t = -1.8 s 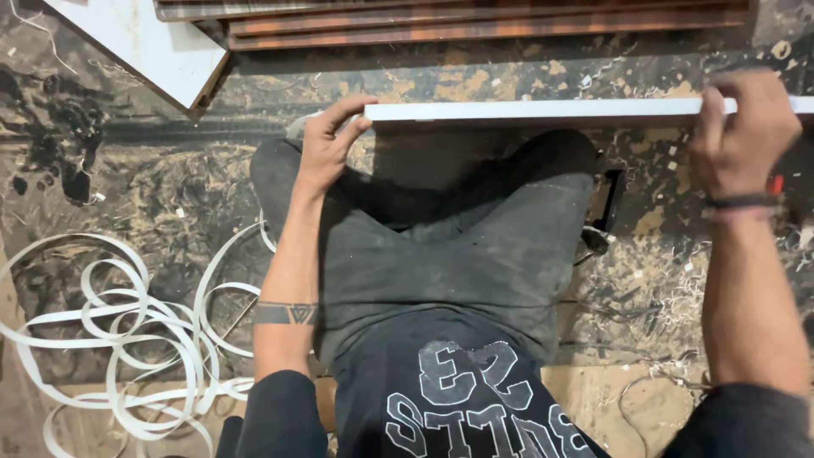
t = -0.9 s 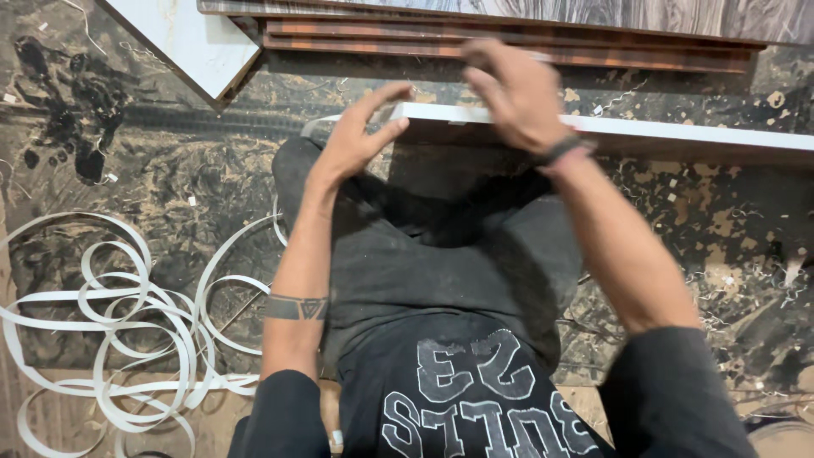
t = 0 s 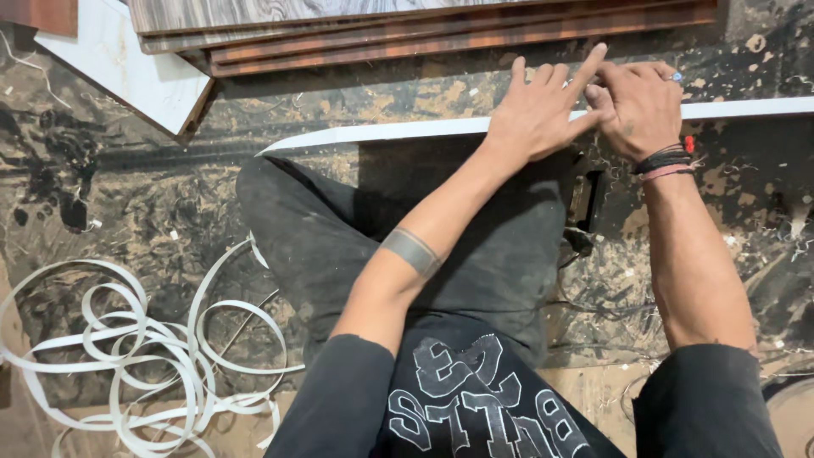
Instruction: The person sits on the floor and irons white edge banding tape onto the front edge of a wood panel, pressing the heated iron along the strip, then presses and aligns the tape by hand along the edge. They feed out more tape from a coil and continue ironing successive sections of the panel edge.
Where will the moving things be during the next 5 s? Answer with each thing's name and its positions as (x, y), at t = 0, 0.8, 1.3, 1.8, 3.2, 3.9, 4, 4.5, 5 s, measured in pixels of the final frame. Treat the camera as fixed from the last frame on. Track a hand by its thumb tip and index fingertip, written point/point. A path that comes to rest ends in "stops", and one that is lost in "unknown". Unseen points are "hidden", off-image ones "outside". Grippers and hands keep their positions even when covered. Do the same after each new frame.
brown wood panel: (572, 131) (585, 112) (568, 116) (560, 118) (572, 123) (582, 122) (572, 119) (575, 117) (559, 115)
white edge banding tape: (471, 126) (560, 96) (543, 103) (521, 106) (534, 110) (543, 110) (534, 107) (562, 103) (517, 101)
left hand: (610, 110)/(599, 32) (391, 123)/(380, 90) (472, 80)/(433, 8) (427, 98)/(411, 36) (415, 73)/(389, 28) (360, 33)/(377, 36) (379, 53)/(368, 34) (585, 126)/(589, 39) (418, 130)/(397, 54)
right hand: (596, 92)/(600, 82) (383, 127)/(388, 62) (600, 87)/(608, 67) (615, 91)/(613, 74) (575, 75)/(572, 43) (588, 126)/(605, 61) (592, 127)/(607, 71) (593, 121)/(612, 76) (612, 118)/(617, 68)

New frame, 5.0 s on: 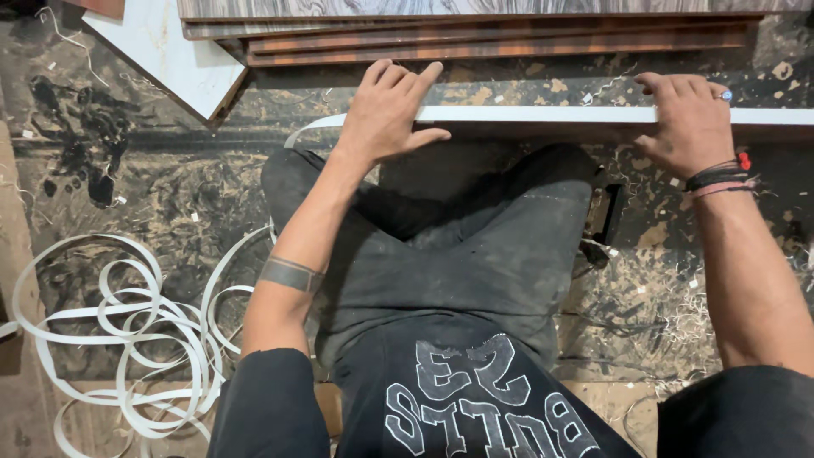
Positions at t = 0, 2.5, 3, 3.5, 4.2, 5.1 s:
brown wood panel: (585, 131) (400, 12) (521, 49) (505, 133) (512, 145) (637, 199)
white edge banding tape: (547, 114) hidden hidden (533, 210) (495, 248) (709, 275)
right hand: (638, 138)/(647, 90) outside (483, 101)/(463, 81) (448, 151)/(453, 130) (482, 205)/(492, 182) outside

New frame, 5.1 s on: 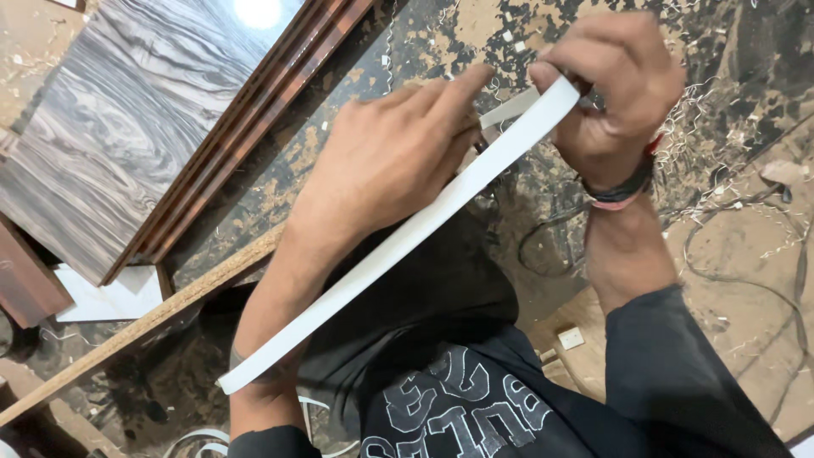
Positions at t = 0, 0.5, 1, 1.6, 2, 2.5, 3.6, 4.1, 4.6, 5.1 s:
brown wood panel: (273, 248) (243, 269) (332, 198) (331, 185) (329, 185) (289, 213) (284, 219) (284, 218) (316, 187) (307, 204)
white edge banding tape: (426, 223) (340, 147) (379, 119) (390, 118) (386, 127) (368, 140) (357, 145) (354, 145) (371, 103) (361, 112)
black-handled iron: (477, 141) (477, 141) (477, 141) (488, 156) (525, 153) (495, 122) (495, 121) (492, 112) (501, 125) (491, 108)
left hand: (473, 135)/(478, 64) (464, 127)/(452, 112) (495, 99)/(470, 90) (485, 98)/(459, 86) (490, 95)/(461, 90) (488, 100)/(447, 101) (486, 102)/(440, 104) (485, 105)/(442, 105) (478, 85)/(456, 79) (474, 93)/(451, 95)
right hand: (524, 61)/(546, 51) (433, 88)/(410, 66) unknown

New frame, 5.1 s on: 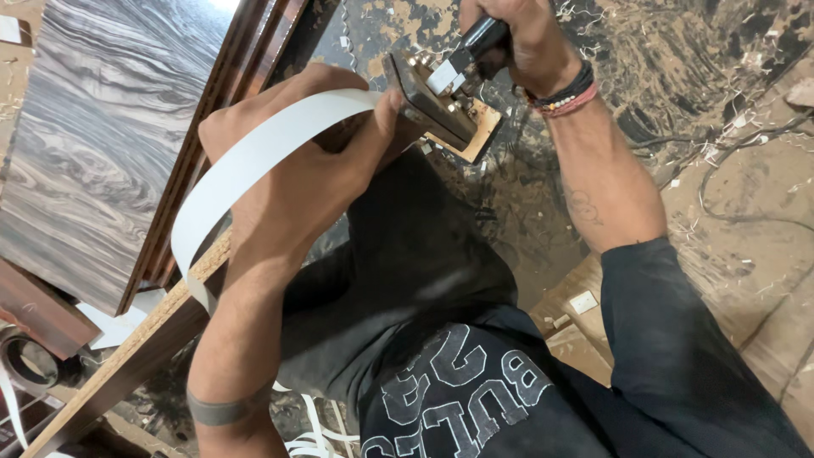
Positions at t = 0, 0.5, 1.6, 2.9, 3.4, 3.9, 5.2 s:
brown wood panel: (216, 267) (214, 274) (174, 304) (140, 336) (139, 332) (175, 308) (181, 299)
white edge banding tape: (261, 146) (263, 157) (202, 188) (202, 242) (195, 220) (197, 211) (190, 208)
black-handled iron: (443, 87) (435, 118) (330, 171) (351, 132) (337, 140) (343, 149) (353, 130)
left hand: (392, 96)/(367, 101) (391, 104)/(369, 112) (333, 107)/(309, 88) (274, 118)/(316, 138) (261, 95)/(308, 124) (279, 98)/(317, 131) (273, 99)/(326, 142)
right hand: outside/(478, 40) (484, 10)/(480, 48) outside/(489, 38) outside/(539, 17) outside/(528, 29) outside/(521, 43) outside/(526, 27)

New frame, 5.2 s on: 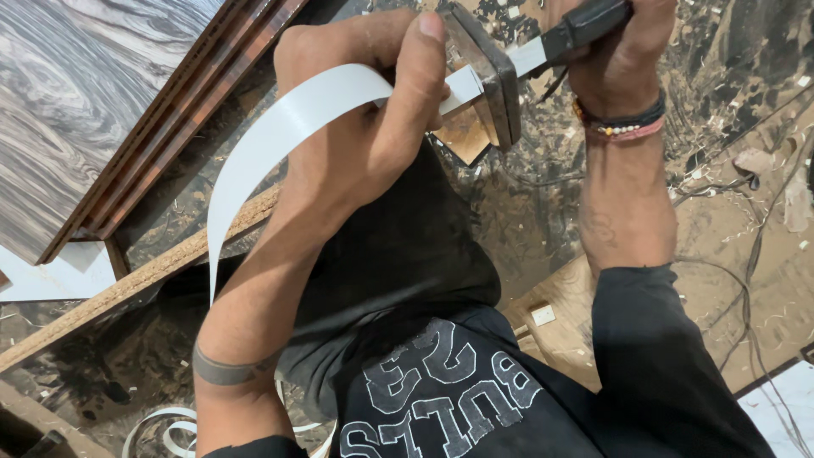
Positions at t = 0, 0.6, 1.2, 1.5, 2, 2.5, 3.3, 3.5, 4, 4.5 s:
brown wood panel: (254, 223) (288, 221) (293, 212) (306, 202) (299, 212) (287, 214) (270, 223) (275, 226) (274, 234) (267, 244)
white edge banding tape: (286, 123) (299, 124) (303, 103) (317, 104) (307, 105) (289, 87) (282, 99) (279, 103) (292, 124) (288, 139)
black-handled iron: (511, 70) (515, 110) (497, 137) (470, 149) stops
left hand: (435, 21)/(435, 88) (442, 40)/(438, 121) (430, 36)/(428, 109) (439, 33)/(435, 112) (432, 34)/(426, 119) (420, 25)/(418, 110) (432, 20)/(423, 101) (438, 25)/(432, 102) (442, 50)/(431, 126) (442, 64)/(436, 119)
right hand: outside/(586, 37) (537, 45)/(527, 77) (488, 101)/(492, 120) (458, 60)/(460, 64) (475, 21)/(399, 1) (507, 9)/outside (525, 112)/outside outside (467, 7)/(386, 21) (452, 191)/(421, 11)

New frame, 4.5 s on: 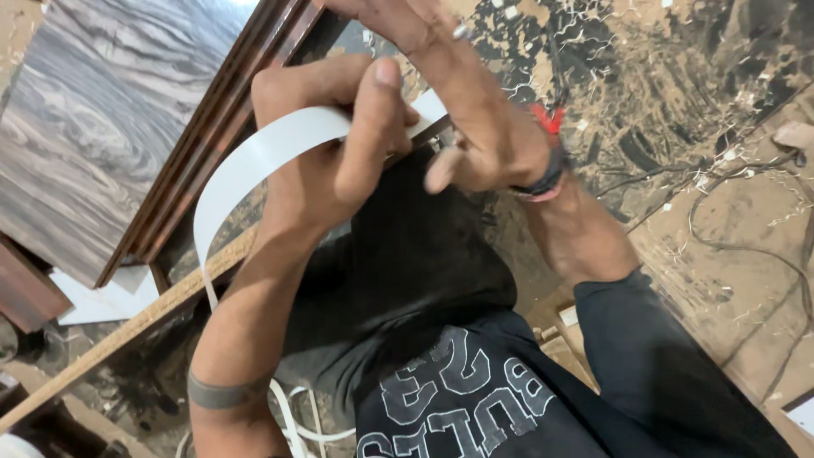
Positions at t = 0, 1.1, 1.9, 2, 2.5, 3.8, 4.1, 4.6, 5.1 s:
brown wood panel: (242, 254) (238, 263) (242, 251) (242, 256) (233, 256) (216, 269) (208, 276) (192, 248) (226, 231)
white edge banding tape: (254, 155) (260, 150) (262, 134) (263, 133) (268, 154) (267, 151) (295, 175) (240, 159) (269, 167)
left hand: (387, 68)/(401, 122) (391, 61)/(406, 113) (370, 60)/(391, 110) (380, 49)/(399, 101) (395, 57)/(401, 101) (403, 60)/(414, 73) (342, 223)/(275, 92) (192, 252)/(156, 258) (226, 225)/(207, 232)
right hand: (429, 191)/(375, 21) (447, 50)/(395, 51) (450, 28)/(396, 33) (443, 33)/(386, 28) (369, 47)/(307, 40) (446, 73)/outside (411, 152)/(370, 39) (383, 65)/(372, 34) (395, 60)/(392, 20)

